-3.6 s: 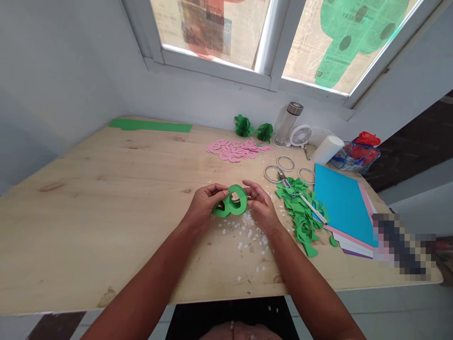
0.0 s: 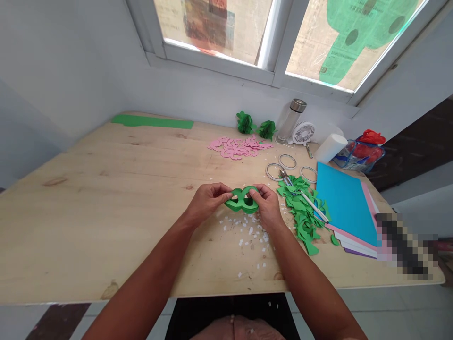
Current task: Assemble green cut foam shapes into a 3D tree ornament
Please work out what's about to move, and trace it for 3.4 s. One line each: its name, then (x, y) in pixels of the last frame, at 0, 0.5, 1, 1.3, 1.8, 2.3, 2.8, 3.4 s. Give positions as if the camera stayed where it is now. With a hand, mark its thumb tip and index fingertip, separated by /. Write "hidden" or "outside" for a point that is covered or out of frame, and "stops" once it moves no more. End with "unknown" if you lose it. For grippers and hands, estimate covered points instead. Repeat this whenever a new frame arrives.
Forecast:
green foam cutout stack with holes: (241, 200) (242, 199) (236, 204) (233, 206) (237, 204) (240, 203) stops
left hand: (236, 196)/(235, 196) (233, 189)/(233, 187) (241, 197)/(236, 197) (240, 195)/(237, 196) (241, 198)/(240, 198) (242, 199)/(242, 200) (240, 197)/(241, 196) (241, 196)/(240, 196)
right hand: (250, 190)/(250, 190) (252, 190)/(252, 189) (243, 195)/(242, 191) (246, 196)/(246, 188) (245, 196)/(245, 202) stops

